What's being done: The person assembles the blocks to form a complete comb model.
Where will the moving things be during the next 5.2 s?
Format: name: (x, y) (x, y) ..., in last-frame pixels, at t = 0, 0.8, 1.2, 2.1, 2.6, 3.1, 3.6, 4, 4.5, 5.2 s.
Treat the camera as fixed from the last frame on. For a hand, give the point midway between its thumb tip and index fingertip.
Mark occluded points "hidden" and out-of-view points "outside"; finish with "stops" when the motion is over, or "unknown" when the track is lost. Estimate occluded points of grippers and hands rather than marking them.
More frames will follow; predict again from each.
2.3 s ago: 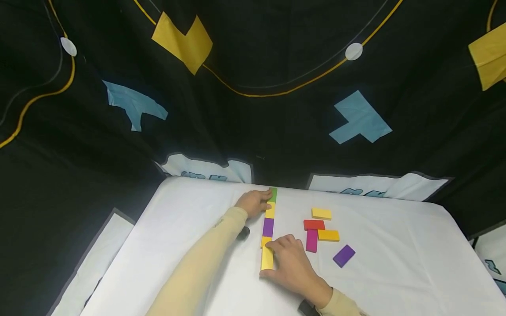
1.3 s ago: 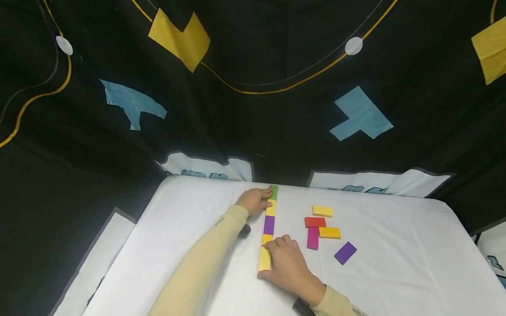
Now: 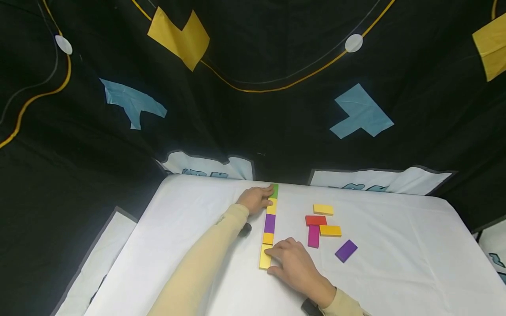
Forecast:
magenta block: (314, 236) (314, 236) (314, 236) (314, 236) (313, 235) (312, 238) (312, 238) (311, 239) (310, 240) (302, 243)
right hand: (261, 259) (263, 254) (278, 239) (302, 232) (307, 234) (304, 237) (303, 238) (303, 239) (302, 239) (294, 243)

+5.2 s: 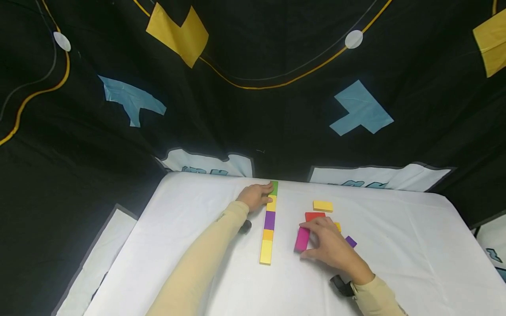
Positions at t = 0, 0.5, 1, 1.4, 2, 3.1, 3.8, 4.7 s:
magenta block: (302, 240) (294, 246) (286, 253) (279, 260) (270, 270) (262, 277) stops
right hand: (293, 240) (285, 245) (277, 252) (270, 260) (261, 270) (253, 277) (254, 276) (258, 279)

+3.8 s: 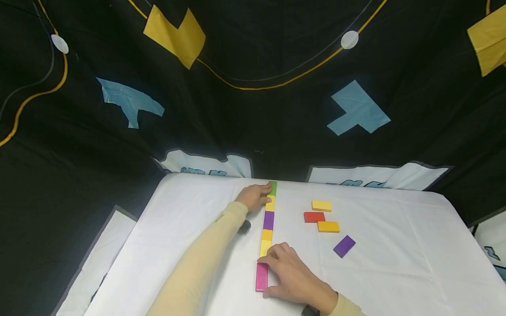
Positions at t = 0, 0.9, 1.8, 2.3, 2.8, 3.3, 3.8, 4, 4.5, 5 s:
right hand: (253, 276) (257, 279) (259, 274) (288, 234) (303, 213) (309, 201) (313, 196) (313, 197) (313, 203) (313, 205)

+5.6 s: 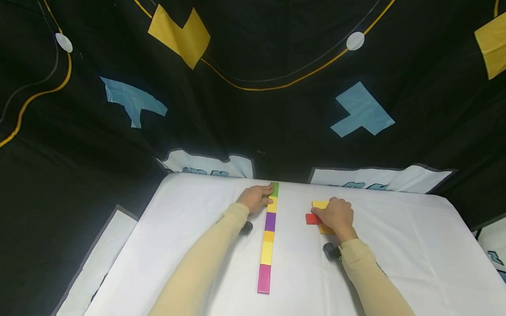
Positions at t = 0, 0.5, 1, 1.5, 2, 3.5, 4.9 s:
pale yellow block: (321, 205) (318, 200) (312, 195) (303, 193) (297, 192) (289, 187) (288, 187)
right hand: (315, 208) (312, 200) (306, 196) (297, 193) (291, 194) (288, 187) (305, 188)

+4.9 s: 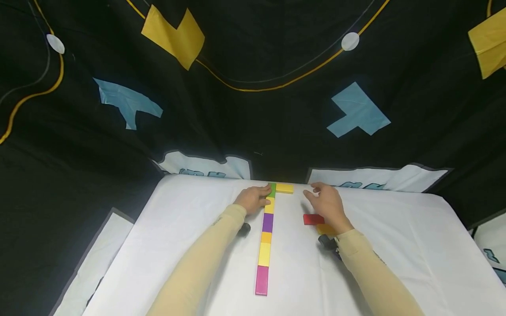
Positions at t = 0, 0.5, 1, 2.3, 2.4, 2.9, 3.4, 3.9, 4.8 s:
red block: (314, 219) (314, 219) (314, 219) (312, 218) (312, 218) (311, 215) (305, 211) (300, 207) (290, 200)
right hand: (302, 188) (310, 196) (313, 208) (307, 219) (307, 218) (305, 215) (299, 211) (295, 207) (284, 203)

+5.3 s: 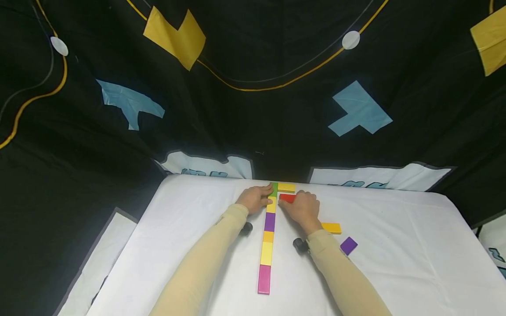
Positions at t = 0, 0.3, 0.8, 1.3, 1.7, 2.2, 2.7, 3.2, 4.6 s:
right hand: (282, 201) (281, 200) (287, 197) (286, 199) (286, 199) (291, 196) (308, 198) (323, 212) (320, 225)

